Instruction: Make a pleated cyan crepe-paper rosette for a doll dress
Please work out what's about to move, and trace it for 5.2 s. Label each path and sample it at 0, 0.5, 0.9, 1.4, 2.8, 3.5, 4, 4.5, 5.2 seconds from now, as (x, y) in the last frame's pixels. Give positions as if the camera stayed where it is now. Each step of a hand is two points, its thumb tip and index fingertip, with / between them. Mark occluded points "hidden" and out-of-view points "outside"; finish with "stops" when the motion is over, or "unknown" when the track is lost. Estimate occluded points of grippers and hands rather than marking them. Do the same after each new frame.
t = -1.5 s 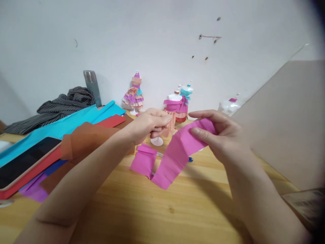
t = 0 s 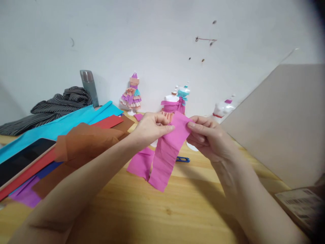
small pink crepe-paper strip: (167, 153) (169, 155) (160, 154) (168, 154) (145, 164) (121, 119) (140, 129) stops
brown crepe-paper piece: (86, 142) (86, 142) (86, 142) (86, 142) (86, 138) (93, 112) (96, 98) (77, 85) (115, 135)
dark blue crepe-paper piece: hidden hidden hidden hidden hidden hidden (103, 141) (116, 139) (111, 160)
left hand: (174, 128)/(168, 132) (175, 135)/(170, 138) (165, 129)/(163, 129) (172, 127)/(181, 124) (117, 144)/(117, 142) (86, 97)/(84, 101) (97, 86)/(92, 93) (74, 70)/(62, 80) (130, 131)/(129, 121)
right hand: (185, 124)/(190, 127) (195, 119)/(196, 121) (185, 133)/(185, 136) (190, 126)/(192, 133) (151, 152)/(149, 149) (135, 122)/(131, 122) (123, 146)/(121, 147) (130, 145)/(130, 144) (136, 163)/(127, 170)

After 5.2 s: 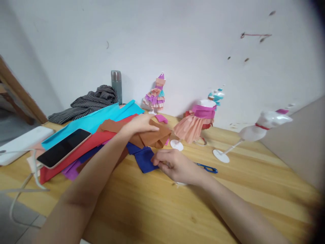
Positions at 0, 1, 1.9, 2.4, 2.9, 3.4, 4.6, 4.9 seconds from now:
red crepe-paper sheet: (86, 146) (86, 146) (93, 142) (109, 122) (111, 121) (93, 141) (89, 144) (89, 144)
long pink crepe-paper piece: hidden hidden hidden (115, 119) (119, 131) (119, 131) (106, 136) (141, 109)
left hand: (156, 131)/(153, 121) (144, 120)/(144, 119) (139, 123)/(127, 123) (121, 112)/(119, 114) (118, 108)/(119, 110) (130, 116)/(127, 112) (130, 116)/(130, 116) (141, 104)/(142, 103)
right hand: (163, 164)/(155, 169) (167, 145)/(161, 142) (149, 161)/(143, 148) (150, 165)/(147, 156) (150, 166)/(147, 155) (150, 166)/(146, 153) (150, 163)/(144, 152) (154, 152)/(150, 136)

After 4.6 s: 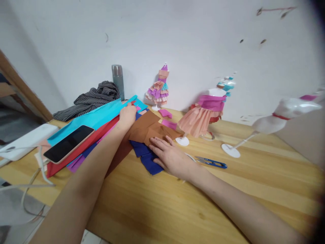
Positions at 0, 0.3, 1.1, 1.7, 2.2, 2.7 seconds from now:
long pink crepe-paper piece: (109, 132) (143, 102) (129, 116) (121, 123) stops
cyan crepe-paper sheet: (89, 120) (89, 120) (89, 120) (90, 119) (79, 123) (98, 97)
left hand: (132, 111)/(133, 111) (143, 97)/(144, 97) unknown
right hand: (154, 158)/(148, 147) (158, 147)/(153, 131) (157, 145)/(156, 142) (156, 154)/(152, 145) (152, 157)/(150, 151) (152, 157)/(149, 152)

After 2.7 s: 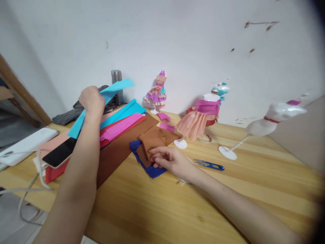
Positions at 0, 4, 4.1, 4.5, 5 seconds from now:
cyan crepe-paper sheet: (99, 102) (194, 174) (191, 165) (167, 131) (171, 133)
left hand: (100, 93)/(100, 96) (179, 126)/(180, 123) (176, 120)/(175, 118) (152, 98)/(157, 98) (155, 100)/(160, 100)
right hand: (152, 160)/(148, 155) (172, 142)/(168, 143) (175, 144)/(176, 148) (190, 152)/(192, 150) (179, 137)/(180, 140)

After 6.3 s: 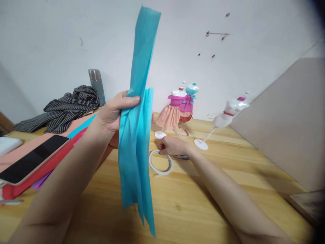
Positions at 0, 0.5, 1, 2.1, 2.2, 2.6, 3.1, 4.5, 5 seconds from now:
cyan crepe-paper sheet: (137, 129) (153, 156) (170, 164) (166, 184) (165, 184) (168, 184) (176, 196) (171, 185) (174, 190)
white tape roll: (160, 162) hidden hidden (146, 141) stops
left hand: (142, 97)/(148, 97) (169, 123)/(166, 124) (185, 134)/(180, 135) (167, 151)/(164, 145) (166, 151)/(164, 146) (166, 152)/(164, 150) (159, 155)/(163, 150) (163, 146)/(159, 151) (167, 147)/(162, 152)

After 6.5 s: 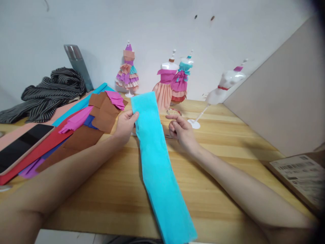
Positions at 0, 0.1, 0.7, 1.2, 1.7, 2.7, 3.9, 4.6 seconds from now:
cyan crepe-paper sheet: (157, 163) (157, 162) (160, 167) (161, 170) (162, 172) (164, 176) stops
left hand: (142, 113)/(142, 116) (142, 112)/(141, 114) (152, 121)/(150, 125) (155, 126)/(148, 134) (151, 128)/(158, 125) (153, 136)/(160, 137) (153, 128)/(146, 133) (157, 132)/(154, 134)
right hand: (170, 121)/(167, 118) (170, 121)/(167, 117) (167, 128)/(162, 114) (165, 127)/(164, 128) (168, 129)/(168, 125) (163, 133)/(162, 133) (164, 129)/(162, 128) (161, 130)/(160, 129)

